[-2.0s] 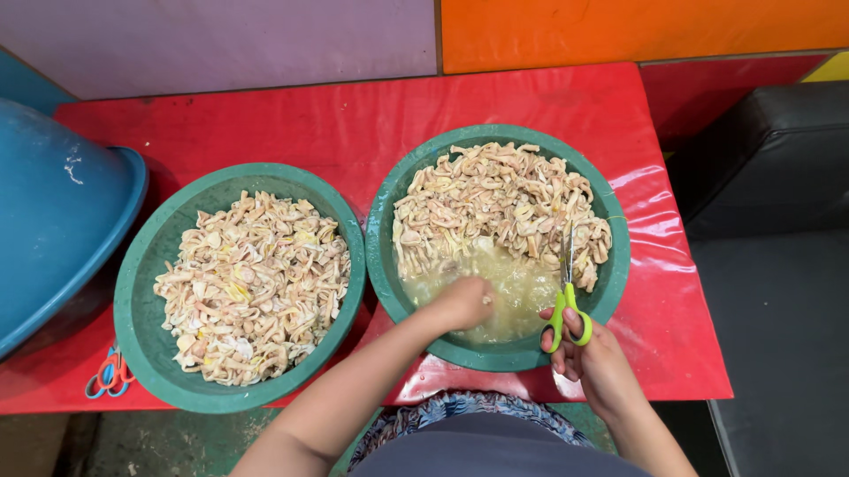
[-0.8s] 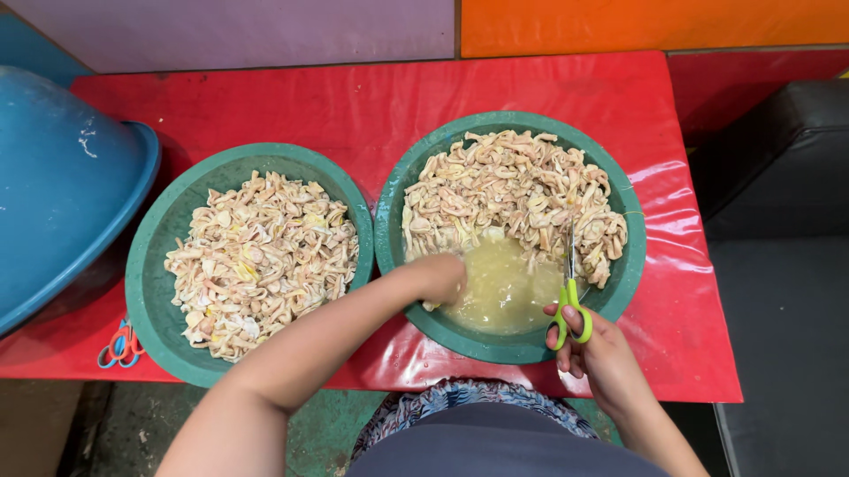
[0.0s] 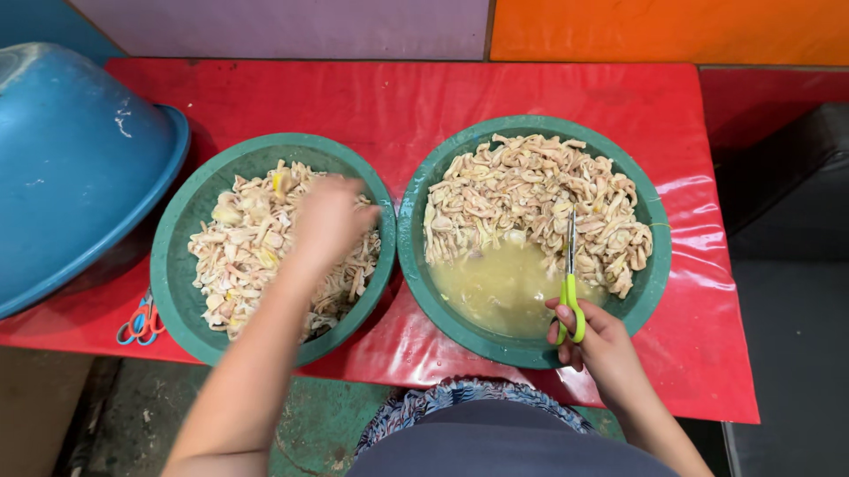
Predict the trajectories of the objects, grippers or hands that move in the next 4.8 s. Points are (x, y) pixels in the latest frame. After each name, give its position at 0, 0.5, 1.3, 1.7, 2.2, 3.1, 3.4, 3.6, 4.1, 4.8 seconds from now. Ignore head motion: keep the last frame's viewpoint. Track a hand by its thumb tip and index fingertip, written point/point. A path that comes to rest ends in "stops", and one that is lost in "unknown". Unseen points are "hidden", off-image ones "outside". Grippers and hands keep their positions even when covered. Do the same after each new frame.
green-handled scissors: (570, 280) (574, 280) (524, 291) (538, 297) (563, 294) (518, 297) (506, 293) (505, 292) (507, 262) (503, 268)
pale strip of intestine: hidden hidden (494, 235) (476, 236) (480, 265) (470, 212) (469, 207) (467, 205) (467, 196) (479, 213)
left hand: (376, 216)/(361, 197) (515, 318)/(516, 316) (486, 224)/(497, 240) (484, 247)/(476, 248) (486, 264)/(480, 274) (472, 218)/(476, 211) (473, 216)/(474, 205) (468, 214)/(474, 202) (467, 206)/(486, 198) (477, 216)/(494, 218)
right hand: (564, 310)/(548, 307) (566, 308)/(550, 307) (531, 328)/(515, 326) (554, 337)/(555, 316) (598, 319)/(587, 294) (539, 334)/(516, 328) (516, 335)/(500, 323) (514, 335)/(499, 322) (541, 293)/(495, 295) (529, 303)/(488, 293)

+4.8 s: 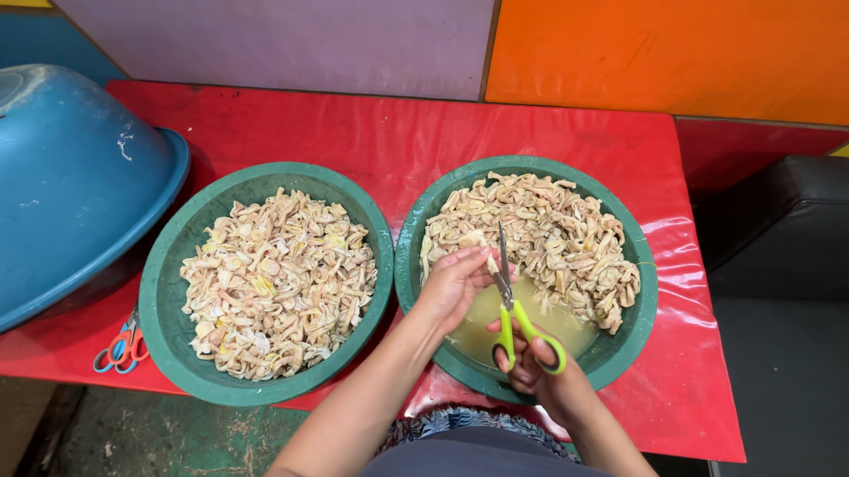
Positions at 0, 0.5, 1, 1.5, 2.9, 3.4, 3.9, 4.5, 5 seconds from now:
green-handled scissors: (509, 303) (516, 303) (530, 312) (510, 324) (519, 317) (523, 322) (509, 318) (516, 316) (522, 312)
pale strip of intestine: (484, 249) (487, 255) (489, 263) (491, 267) (503, 275) (501, 269) (499, 263) (503, 264) (515, 276)
left hand: (482, 252)/(498, 255) (474, 246)/(481, 250) (470, 244)/(480, 243) (478, 249)/(484, 249) (499, 258)/(493, 265) (486, 243)/(491, 249) (492, 250)/(501, 255) (492, 260)/(498, 259) (502, 281)/(509, 280)
right hand: (537, 340)/(493, 328) (561, 326)/(506, 337) (588, 332)/(525, 348) (523, 373)/(497, 345) (545, 357)/(501, 336) (558, 368)/(503, 348) (501, 362)/(496, 340) (522, 360)/(502, 350) (522, 351)/(508, 347)

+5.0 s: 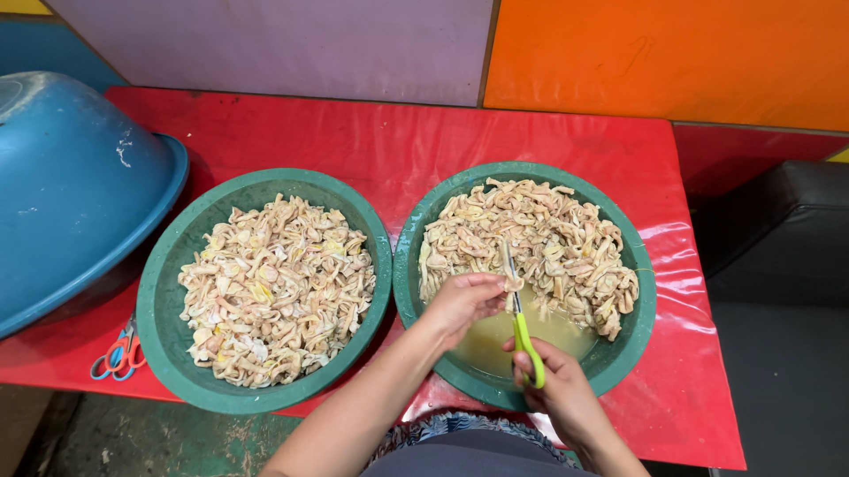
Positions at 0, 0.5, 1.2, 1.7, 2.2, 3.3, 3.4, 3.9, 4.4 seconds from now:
green-handled scissors: (519, 315) (543, 302) (602, 325) (603, 323) (601, 325) (510, 339) (510, 333) (512, 321) (504, 319)
pale strip of intestine: (512, 280) (506, 292) (530, 299) (517, 290) hidden (480, 256) (480, 258) (494, 257) (489, 277)
left hand: (499, 285)/(506, 283) (506, 290)/(504, 288) (529, 294)/(533, 287) (517, 294)/(509, 303) (553, 302)/(535, 299) (477, 263)/(484, 250) (483, 270)/(490, 253) (487, 256)/(489, 259) (482, 247)/(509, 265)
right hand: (520, 355)/(506, 351) (550, 339)/(529, 337) (599, 363)/(578, 353) (606, 359)/(582, 354) (597, 358)/(577, 352) (533, 378)/(496, 376) (534, 372)/(494, 367) (521, 367)/(497, 353) (531, 360)/(485, 347)

